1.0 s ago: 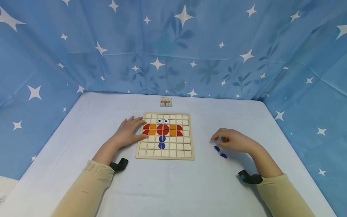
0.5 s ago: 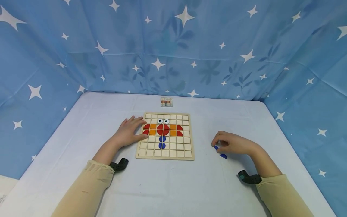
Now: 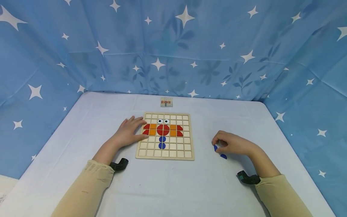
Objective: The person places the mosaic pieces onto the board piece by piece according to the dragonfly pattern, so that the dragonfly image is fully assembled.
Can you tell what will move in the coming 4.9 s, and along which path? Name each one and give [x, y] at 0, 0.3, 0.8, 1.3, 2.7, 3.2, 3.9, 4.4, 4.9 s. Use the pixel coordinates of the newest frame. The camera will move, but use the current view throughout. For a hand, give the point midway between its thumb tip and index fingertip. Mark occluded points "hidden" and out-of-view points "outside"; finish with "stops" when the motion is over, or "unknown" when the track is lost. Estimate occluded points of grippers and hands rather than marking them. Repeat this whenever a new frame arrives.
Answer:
blue semicircle mosaic piece: [216, 148] [215, 146] [200, 141] [180, 143] [165, 152] stops
right hand: [218, 149] [217, 147] [203, 143] [181, 145] [168, 151] [167, 153] [168, 152] [192, 146] [220, 150]

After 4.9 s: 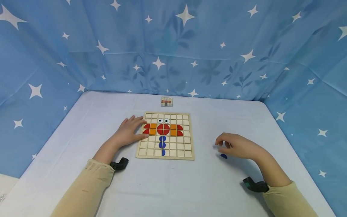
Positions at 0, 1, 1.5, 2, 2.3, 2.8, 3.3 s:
blue semicircle mosaic piece: [224, 156] [217, 147] [217, 146] [214, 144] [202, 143] [171, 145] hidden
right hand: [220, 149] [221, 146] [220, 147] [218, 146] [206, 145] [174, 147] unknown

